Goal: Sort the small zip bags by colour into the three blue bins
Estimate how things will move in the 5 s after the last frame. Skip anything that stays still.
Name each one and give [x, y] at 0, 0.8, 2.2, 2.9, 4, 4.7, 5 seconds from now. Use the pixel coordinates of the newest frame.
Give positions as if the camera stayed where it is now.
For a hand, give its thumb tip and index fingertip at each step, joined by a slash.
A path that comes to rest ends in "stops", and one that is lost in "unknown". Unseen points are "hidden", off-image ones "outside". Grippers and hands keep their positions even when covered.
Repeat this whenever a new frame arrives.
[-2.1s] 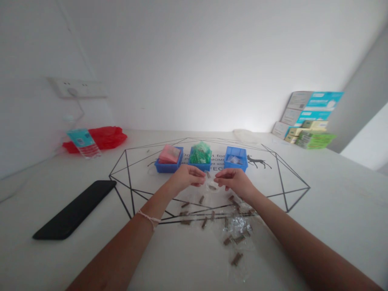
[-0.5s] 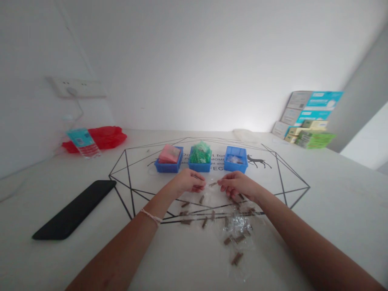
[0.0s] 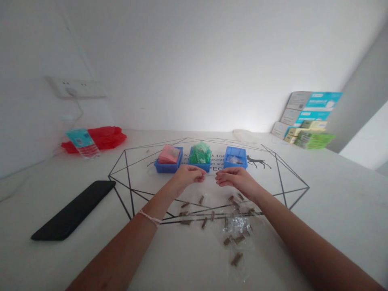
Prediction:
small clear zip bag with brown piece: [211, 175] [227, 164] hidden hidden hidden hidden hidden
small clear zip bag with brown piece: [201, 200] [201, 200] [209, 183] [211, 179] [209, 179] [230, 160] hidden
left hand: [207, 175]/[206, 174] [211, 173]/[206, 171] [211, 183]/[206, 183] [211, 179]/[205, 182] [206, 180]/[204, 178] [204, 179]/[203, 177] [203, 179]/[203, 178]
right hand: [216, 176]/[217, 175] [227, 162]/[228, 164] [213, 184]/[215, 181] [216, 178]/[217, 179] [214, 181]/[217, 178] [232, 163]/[230, 162] [227, 201]/[226, 191]

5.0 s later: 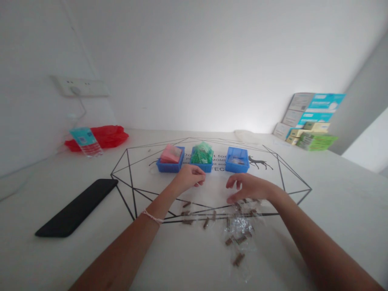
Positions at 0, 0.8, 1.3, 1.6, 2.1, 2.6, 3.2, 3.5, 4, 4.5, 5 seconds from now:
small clear zip bag with brown piece: [232, 200] [218, 178] [215, 178] [216, 182] [213, 180] [214, 180] [239, 162] hidden hidden hidden hidden
small clear zip bag with brown piece: hidden hidden hidden hidden hidden hidden [252, 189] [252, 190] [232, 182] [216, 180] [216, 176]
left hand: [205, 179]/[206, 177] [216, 187]/[213, 187] [212, 183]/[209, 183] [213, 184]/[208, 184] [211, 176]/[207, 179] [211, 179]/[207, 175] [212, 179]/[208, 177] [212, 181]/[208, 179] [215, 182]/[212, 183] [217, 180]/[211, 184] [215, 176]/[212, 179]
right hand: [229, 202]/[228, 191] [217, 176]/[220, 179] [219, 179]/[221, 180] [218, 184]/[223, 188] [218, 179]/[221, 180] [219, 182]/[219, 179] [245, 164]/[244, 164] [251, 190]/[259, 187] [232, 185]/[236, 183] [222, 182]/[224, 185] [222, 178]/[222, 176]

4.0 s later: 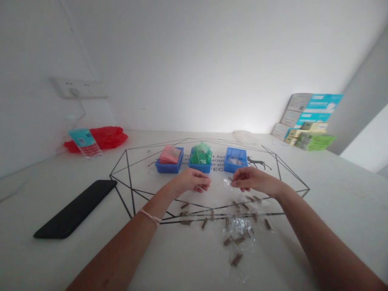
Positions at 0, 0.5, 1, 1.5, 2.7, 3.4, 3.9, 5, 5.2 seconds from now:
small clear zip bag with brown piece: [230, 183] [215, 181] [215, 177] [213, 183] hidden hidden hidden hidden hidden
small clear zip bag with brown piece: [250, 198] hidden hidden hidden [223, 186] [217, 188] [214, 184] [215, 175] [231, 160]
left hand: [213, 182]/[211, 183] [215, 180]/[210, 184] [214, 176]/[211, 179] [213, 183]/[209, 179] [216, 184]/[213, 184] [216, 183]/[212, 181] [214, 183]/[209, 178] [208, 181]/[209, 174] [208, 178]/[208, 171]
right hand: [230, 185]/[234, 183] [220, 182]/[223, 186] [221, 178]/[221, 176] [220, 185]/[219, 179] [226, 187]/[228, 188] [217, 188]/[222, 191] [217, 186]/[219, 190] [221, 178]/[219, 174] [233, 163]/[231, 157]

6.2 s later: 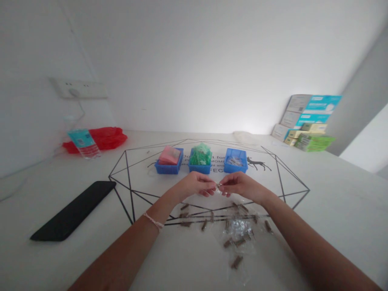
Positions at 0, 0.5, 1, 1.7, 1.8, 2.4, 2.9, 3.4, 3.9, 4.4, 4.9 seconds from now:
small clear zip bag with brown piece: [219, 187] [215, 190] [216, 188] [213, 187] [213, 183] [213, 179] [235, 161] hidden hidden hidden hidden
small clear zip bag with brown piece: [245, 208] [245, 208] [245, 208] [245, 208] [245, 208] [245, 208] [245, 208] [239, 196] [220, 182] [217, 182] [216, 184]
left hand: [219, 186]/[216, 188] [217, 186]/[214, 188] [216, 184]/[211, 181] [212, 193]/[210, 184] [211, 191]/[209, 184] [207, 186]/[208, 180] [206, 185]/[207, 181] [209, 185]/[209, 182] [218, 193]/[216, 192] [216, 188]/[213, 190] [213, 188]/[209, 188]
right hand: [219, 190]/[219, 188] [214, 192]/[222, 190] [217, 186]/[214, 183] [214, 185]/[218, 188] [215, 182]/[217, 185] [220, 176]/[221, 173] [235, 175]/[236, 174] [235, 191]/[235, 192] [217, 175]/[220, 177] [217, 178]/[222, 184] [217, 182]/[222, 185]

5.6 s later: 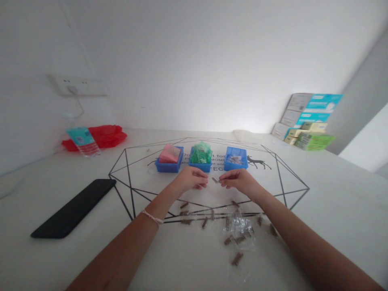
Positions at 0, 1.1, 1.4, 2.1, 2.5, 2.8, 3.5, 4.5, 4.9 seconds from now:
small clear zip bag with brown piece: [235, 204] [229, 186] [219, 180] [216, 178] [225, 162] [235, 159] hidden hidden hidden
small clear zip bag with brown piece: hidden [236, 211] [236, 211] [236, 211] [236, 211] [236, 211] [223, 190] [214, 183] [213, 178]
left hand: [212, 182]/[208, 178] [214, 184]/[211, 182] [219, 184]/[214, 186] [216, 177]/[211, 178] [211, 176]/[208, 172] [211, 179]/[208, 175] [217, 182]/[213, 182] [216, 183]/[210, 185] [214, 175]/[210, 176]
right hand: [221, 182]/[220, 179] [233, 186]/[228, 183] [222, 178]/[222, 178] [221, 181]/[220, 179] [228, 167]/[228, 164] [236, 162]/[236, 162] [226, 185]/[223, 182] [219, 181]/[221, 181] [218, 175]/[218, 178]

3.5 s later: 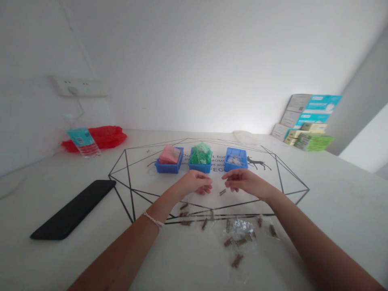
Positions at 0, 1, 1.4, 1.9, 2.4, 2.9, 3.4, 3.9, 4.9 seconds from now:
small clear zip bag with brown piece: [222, 192] [214, 184] [213, 179] [221, 167] hidden hidden hidden hidden hidden
small clear zip bag with brown piece: [212, 215] [212, 215] [212, 215] [212, 215] [212, 215] [209, 203] [214, 184] [215, 180] [235, 160]
left hand: [217, 183]/[212, 183] [215, 185]/[210, 186] [213, 176]/[210, 177] [211, 179]/[208, 177] [211, 181]/[209, 178] [213, 180]/[210, 180] [216, 183]/[211, 184] [215, 176]/[210, 181] [215, 177]/[212, 171]
right hand: [226, 186]/[223, 183] [219, 182]/[221, 182] [218, 176]/[218, 179] [224, 171]/[224, 168] [221, 182]/[223, 182] [216, 199]/[218, 198] [220, 180]/[223, 182] [219, 179]/[222, 180] [242, 163]/[239, 161]

